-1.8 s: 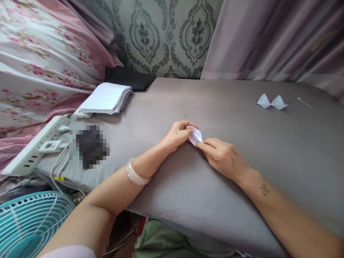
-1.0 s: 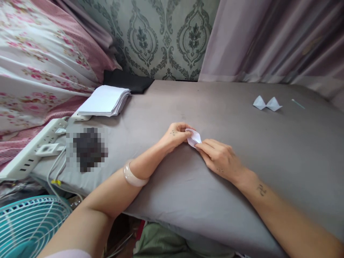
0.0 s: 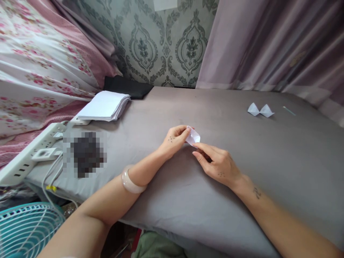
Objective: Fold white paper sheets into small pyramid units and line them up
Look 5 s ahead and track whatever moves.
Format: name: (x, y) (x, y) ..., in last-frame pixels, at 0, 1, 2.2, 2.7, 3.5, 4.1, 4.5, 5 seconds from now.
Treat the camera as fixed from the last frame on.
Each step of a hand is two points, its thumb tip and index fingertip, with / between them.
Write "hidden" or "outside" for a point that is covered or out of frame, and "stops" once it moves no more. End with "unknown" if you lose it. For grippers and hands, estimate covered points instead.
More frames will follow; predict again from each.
small folded white paper pyramid: (193, 138) (194, 142) (191, 140) (208, 126) (243, 108) stops
left hand: (193, 128)/(195, 130) (195, 136)/(198, 140) (189, 132)/(189, 138) (193, 127)/(192, 133) (192, 131)/(192, 134) (193, 132)/(192, 135) (190, 133)/(187, 134) (128, 107)/(131, 106)
right hand: (197, 154)/(193, 146) (201, 152)/(194, 145) (196, 152)/(197, 157) (215, 135)/(210, 136) (245, 113)/(241, 113) (244, 128)/(240, 123) (194, 140)/(189, 136) (192, 139)/(190, 135)

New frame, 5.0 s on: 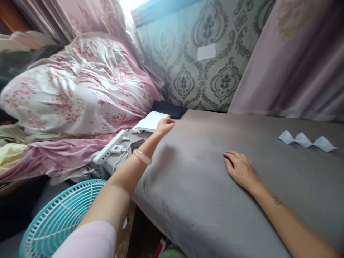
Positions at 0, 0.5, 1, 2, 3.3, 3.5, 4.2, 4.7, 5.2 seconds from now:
white paper sheet: (152, 120) (152, 120) (159, 120) (158, 120) (200, 127) (217, 147) (232, 151) (229, 148) (228, 150)
left hand: (174, 124)/(175, 124) (159, 131)/(158, 122) (159, 132)/(157, 124) (157, 124)/(152, 126) (198, 141)/(199, 140) (222, 164)/(225, 164) (207, 136)/(208, 153) (213, 149)/(208, 156) (211, 153)/(206, 156)
right hand: (226, 159)/(223, 155) (227, 159)/(223, 155) (226, 159)/(223, 155) (227, 159)/(223, 154) (234, 161)/(233, 147) (240, 165)/(235, 148) (241, 160)/(239, 162) (241, 157)/(248, 164) (245, 158)/(249, 164)

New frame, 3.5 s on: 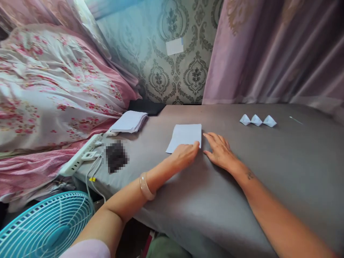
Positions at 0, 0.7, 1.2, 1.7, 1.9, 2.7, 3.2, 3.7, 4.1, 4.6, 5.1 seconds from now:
white paper sheet: (185, 137) (198, 137) (196, 134) (196, 136) (196, 137) (197, 137) (198, 137) (196, 138) (196, 142) (198, 144) (199, 141)
left hand: (192, 152)/(195, 150) (179, 129)/(182, 144) (185, 139)/(182, 146) (184, 144)/(181, 147) (185, 144)/(186, 140) (191, 155)/(186, 148) (198, 147)/(197, 146) (186, 145)/(190, 147) (182, 145)/(190, 143) (186, 149)/(194, 149) (185, 149)/(194, 148)
right hand: (207, 149)/(203, 136) (209, 145)/(209, 147) (209, 142)/(215, 148) (212, 143)/(216, 147) (213, 143)/(215, 144) (213, 144)/(207, 144) (211, 147)/(207, 145) (199, 153)/(200, 157) (208, 147)/(209, 142) (208, 151)/(212, 153) (210, 147)/(211, 146)

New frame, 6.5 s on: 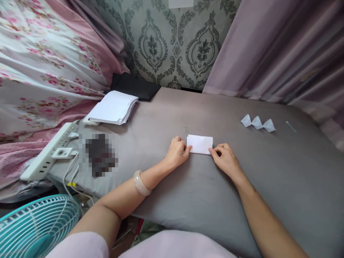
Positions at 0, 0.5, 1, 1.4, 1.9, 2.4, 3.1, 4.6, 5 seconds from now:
white paper sheet: (200, 145) (199, 146) (199, 145) (203, 145) (202, 145) (199, 146) (200, 146) (194, 140) (192, 138)
left hand: (190, 147)/(186, 151) (190, 147)/(186, 151) (189, 147)/(187, 147) (191, 149)/(195, 145) (189, 151)/(194, 141) (188, 150)/(188, 139) (190, 152)/(189, 141) (181, 147)/(188, 147) (186, 147)/(187, 148)
right hand: (210, 149)/(212, 155) (209, 149)/(213, 155) (209, 150)/(213, 155) (198, 156)/(191, 146) (190, 163)/(196, 149) (206, 164)/(206, 154) (206, 155)/(204, 145) (204, 154)/(199, 151) (204, 147)/(203, 149)

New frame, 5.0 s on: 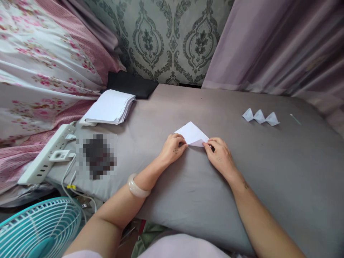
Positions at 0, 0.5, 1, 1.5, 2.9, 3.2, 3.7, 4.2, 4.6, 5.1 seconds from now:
left hand: (186, 145)/(187, 146) (186, 143)/(185, 145) (186, 143)/(185, 143) (184, 143)/(192, 141) (178, 134)/(177, 132) (176, 136)/(175, 136) (183, 156)/(186, 148) (187, 153)/(193, 153) (192, 145)/(191, 145) (192, 144)/(186, 148)
right hand: (204, 144)/(204, 146) (205, 142)/(207, 146) (204, 142)/(207, 146) (205, 142)/(211, 147) (189, 153)/(188, 144) (193, 149)/(189, 143) (197, 145)/(193, 145) (204, 151)/(194, 150) (207, 151)/(196, 152) (208, 151)/(197, 151)

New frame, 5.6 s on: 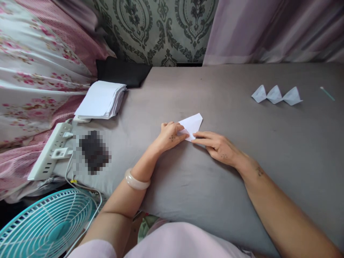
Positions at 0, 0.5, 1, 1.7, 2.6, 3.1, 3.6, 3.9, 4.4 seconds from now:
left hand: (188, 135)/(181, 139) (187, 132)/(177, 136) (184, 128)/(178, 133) (183, 127)/(175, 132) (171, 121)/(169, 123) (182, 138)/(184, 131) (174, 122)/(176, 119) (185, 133)/(193, 133) (185, 133)/(190, 130)
right hand: (207, 144)/(191, 143) (205, 143)/(190, 144) (206, 142)/(191, 144) (203, 141)/(190, 144) (194, 149)/(185, 146) (190, 151)/(184, 145) (190, 150)/(184, 147) (199, 144)/(190, 139) (201, 149)/(186, 141)

